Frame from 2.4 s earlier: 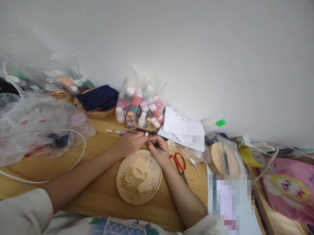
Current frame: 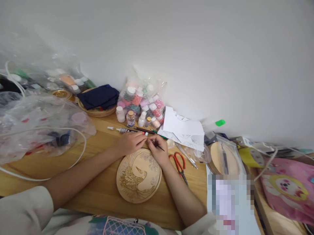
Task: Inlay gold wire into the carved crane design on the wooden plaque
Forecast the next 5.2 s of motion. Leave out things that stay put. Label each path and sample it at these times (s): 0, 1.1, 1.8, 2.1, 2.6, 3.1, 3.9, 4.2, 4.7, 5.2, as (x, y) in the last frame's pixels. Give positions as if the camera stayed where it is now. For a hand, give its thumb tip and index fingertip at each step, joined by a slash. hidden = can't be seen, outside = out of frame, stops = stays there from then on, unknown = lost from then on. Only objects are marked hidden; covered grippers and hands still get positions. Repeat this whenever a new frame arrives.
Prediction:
right hand: (148, 140)/(148, 142) (148, 141)/(147, 143) (148, 139)/(146, 141) (146, 139)/(145, 142) (145, 137)/(146, 134) (147, 136)/(148, 132) (145, 139)/(144, 139) stops

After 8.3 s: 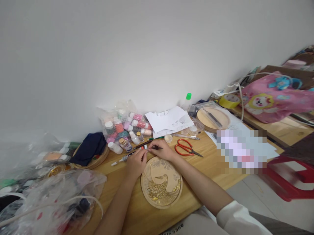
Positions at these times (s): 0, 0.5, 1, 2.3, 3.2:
black tweezers: (156, 148) (156, 147) (156, 147) (160, 154) (167, 141)
right hand: (148, 150)/(148, 151) (148, 150)/(148, 151) (148, 150)/(148, 152) (151, 151)/(150, 155) (165, 136)/(159, 133)

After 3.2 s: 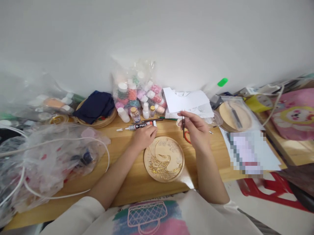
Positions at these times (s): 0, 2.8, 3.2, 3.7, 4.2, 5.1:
black tweezers: (184, 126) (184, 145) (184, 145) (182, 139) (173, 132) (174, 145)
right hand: (185, 121)/(179, 115) (164, 195)/(165, 188) (188, 148)/(185, 147) (179, 139)/(182, 142) (174, 133)/(171, 133) (174, 145)/(171, 143)

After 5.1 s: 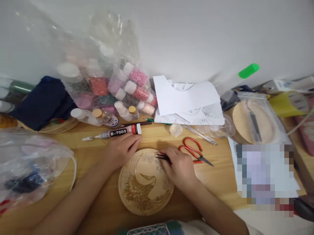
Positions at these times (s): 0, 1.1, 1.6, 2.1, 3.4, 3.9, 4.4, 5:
black tweezers: (164, 157) (163, 156) (156, 163) stops
right hand: (164, 158)/(160, 155) (165, 145)/(160, 138) (171, 134)/(179, 123) (166, 136)/(171, 124) unknown

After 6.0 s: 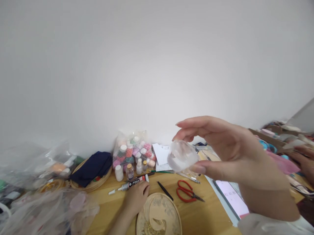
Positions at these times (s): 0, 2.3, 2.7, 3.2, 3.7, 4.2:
small clear plastic cup: (183, 156) (213, 92) (188, 100) (179, 113) (182, 112) (184, 110)
right hand: (186, 165)/(179, 126) (223, 111)/(220, 53) (202, 92)/(180, 80) (182, 97)/(163, 96) (182, 95)/(165, 96) (182, 92)/(166, 95)

